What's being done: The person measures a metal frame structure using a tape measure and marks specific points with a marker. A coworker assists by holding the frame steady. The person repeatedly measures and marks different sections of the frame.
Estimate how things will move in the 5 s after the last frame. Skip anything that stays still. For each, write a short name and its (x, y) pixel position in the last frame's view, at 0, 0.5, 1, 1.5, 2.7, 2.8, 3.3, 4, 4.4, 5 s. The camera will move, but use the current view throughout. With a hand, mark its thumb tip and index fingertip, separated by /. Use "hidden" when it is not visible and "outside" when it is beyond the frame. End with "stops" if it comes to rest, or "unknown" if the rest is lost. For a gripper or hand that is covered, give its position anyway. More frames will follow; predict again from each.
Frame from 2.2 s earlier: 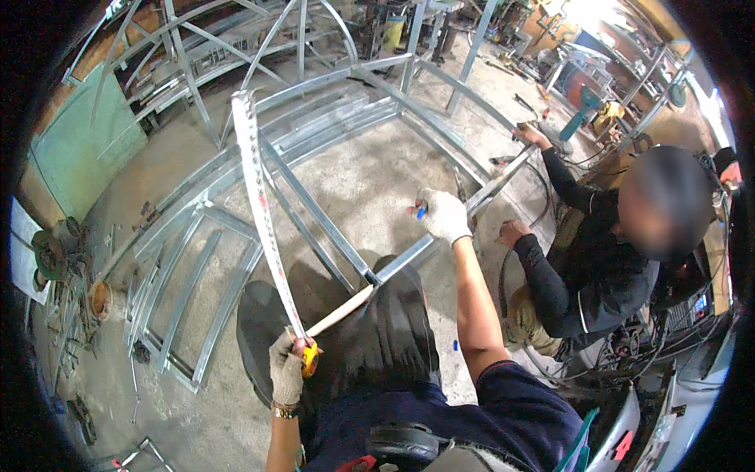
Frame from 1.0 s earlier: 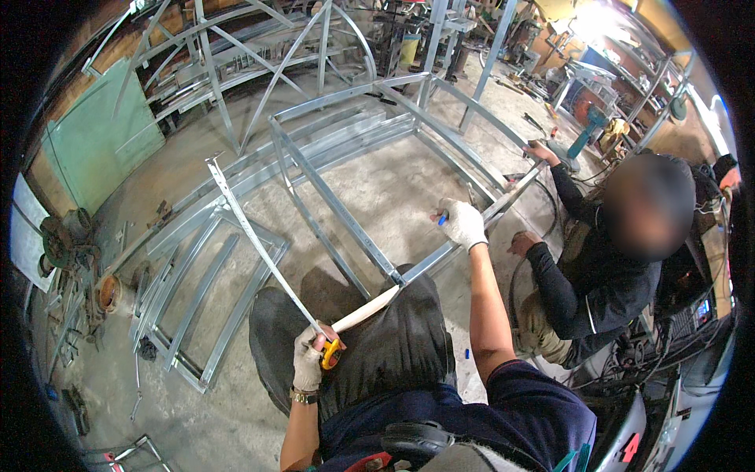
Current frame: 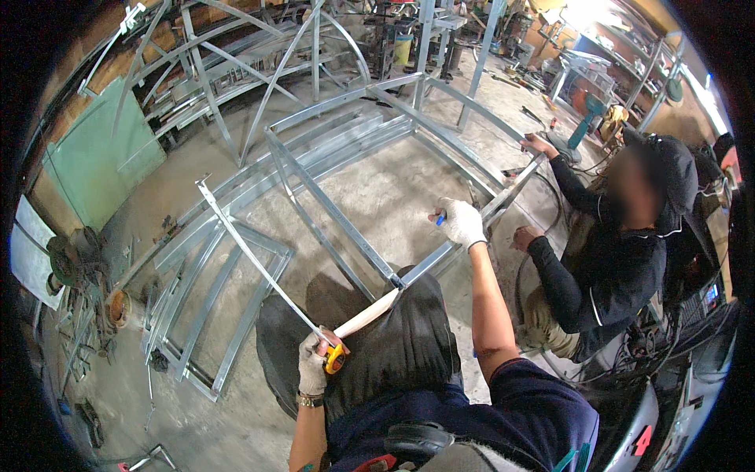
yellow tape measure: (335, 356) (327, 353) (319, 351) (322, 351) (339, 355) (345, 359) (355, 359) (351, 355) (345, 361) (321, 348)
blue and white marker: (439, 218) (428, 219) (421, 216) (423, 217) (409, 291) (415, 295) (453, 328) (438, 325) (433, 321) (379, 286)
left hand: (324, 340)/(335, 343) (316, 336)/(324, 339) (302, 332)/(317, 333) (307, 335)/(319, 337) (332, 341)/(350, 351) (341, 346)/(356, 355) (350, 345)/(372, 354) (350, 337)/(370, 349) (345, 338)/(364, 347) (313, 329)/(327, 335)
right hand: (431, 218)/(441, 213) (424, 217)/(433, 216) (419, 215)/(426, 213) (418, 214)/(427, 212) (391, 284)/(407, 265) (400, 287)/(412, 273) (443, 315)/(450, 291) (433, 318)/(436, 284) (430, 302)/(434, 291) (373, 275)/(385, 263)

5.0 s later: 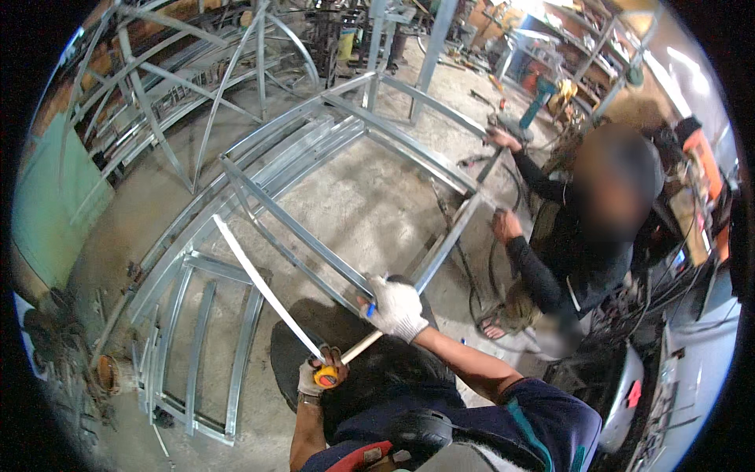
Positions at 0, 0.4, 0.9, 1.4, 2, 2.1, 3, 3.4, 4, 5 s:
yellow tape measure: (326, 375) (312, 374) (338, 213) (334, 229) (343, 232) (344, 232) (333, 219) (333, 218) (331, 215) (338, 221)
blue and white marker: (372, 308) (355, 299) (344, 297) (342, 303) (351, 301) stops
left hand: (313, 359)/(327, 361) (291, 357)/(304, 356) (347, 181)/(348, 194) (335, 209)/(337, 212) (351, 216)/(342, 224) (351, 214)/(343, 222) (338, 208)/(325, 209) (338, 206)/(326, 209) (335, 203)/(323, 207) (345, 212)/(332, 215)
right hand: (364, 299)/(372, 285) (350, 298)/(359, 283) (340, 295)/(352, 282) (344, 300)/(352, 287) (348, 299)/(358, 286) stops

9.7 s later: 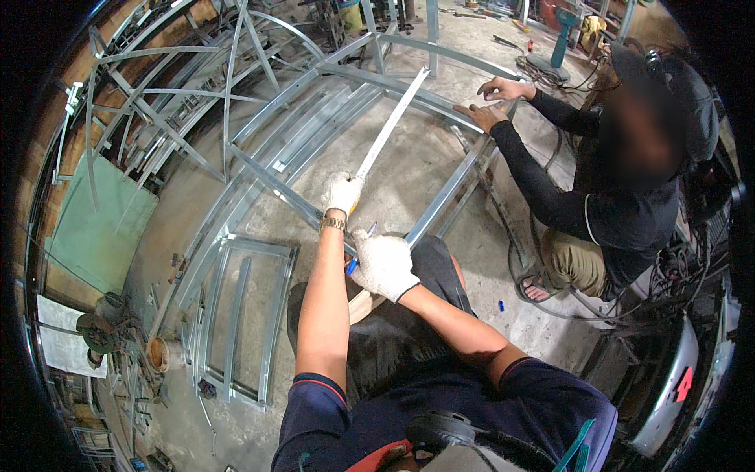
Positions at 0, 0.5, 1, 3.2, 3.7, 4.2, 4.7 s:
blue and white marker: (355, 262) (356, 261) (355, 261) (473, 167) (455, 145) (441, 148) (438, 148)
right hand: (350, 258)/(363, 242) (351, 258)/(363, 244) (349, 258)/(362, 242) (451, 166)/(454, 169) (447, 158)/(448, 159) (435, 157)/(441, 160) (432, 160)/(442, 164)

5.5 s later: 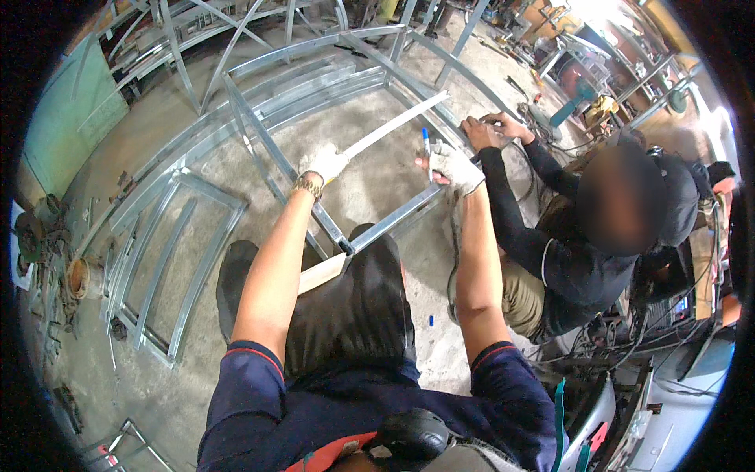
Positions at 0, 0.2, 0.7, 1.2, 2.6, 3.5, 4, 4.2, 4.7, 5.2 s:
yellow tape measure: (339, 165) (332, 167) (329, 167) (329, 169) (333, 170) (334, 166) (333, 167) (333, 168) (333, 171) (325, 173)
blue and white marker: (428, 153) (432, 148) (436, 162) (432, 160) (432, 161) (432, 160) (432, 161) (432, 161) (435, 160) (415, 144)
right hand: (419, 159)/(427, 165) (423, 153)/(420, 156) (417, 170)/(429, 181) (415, 170)/(430, 179) (415, 170)/(427, 178) (414, 168)/(429, 178) (414, 170)/(430, 178) (414, 170)/(430, 178) (417, 166)/(428, 175) (401, 157)/(406, 162)

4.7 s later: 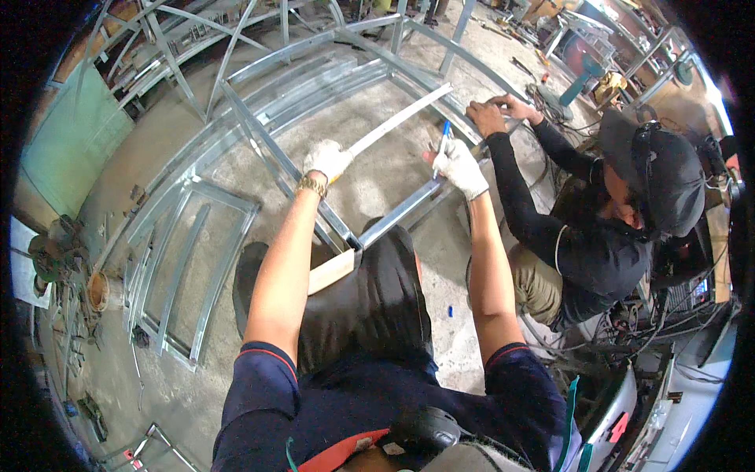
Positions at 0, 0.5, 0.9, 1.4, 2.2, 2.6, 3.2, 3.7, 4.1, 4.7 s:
yellow tape measure: (341, 166) (334, 169) (322, 165) (284, 171) (306, 315) stops
blue and white marker: (441, 147) (421, 133) (411, 138) (414, 148) (379, 235) (369, 233) (369, 232) (377, 230) (375, 231) (371, 233)
left hand: (353, 155)/(338, 158) (346, 157)/(334, 162) (330, 148)/(323, 154) (289, 143)/(288, 153) (293, 297)/(302, 297) stops
right hand: (424, 156)/(436, 164) (408, 147)/(414, 152) (402, 148)/(410, 148) (405, 141)/(414, 139) (352, 245)/(360, 221) (346, 251)/(357, 224) (343, 255)/(358, 227) (354, 245)/(363, 223) (353, 250)/(362, 228) (348, 253)/(357, 228)

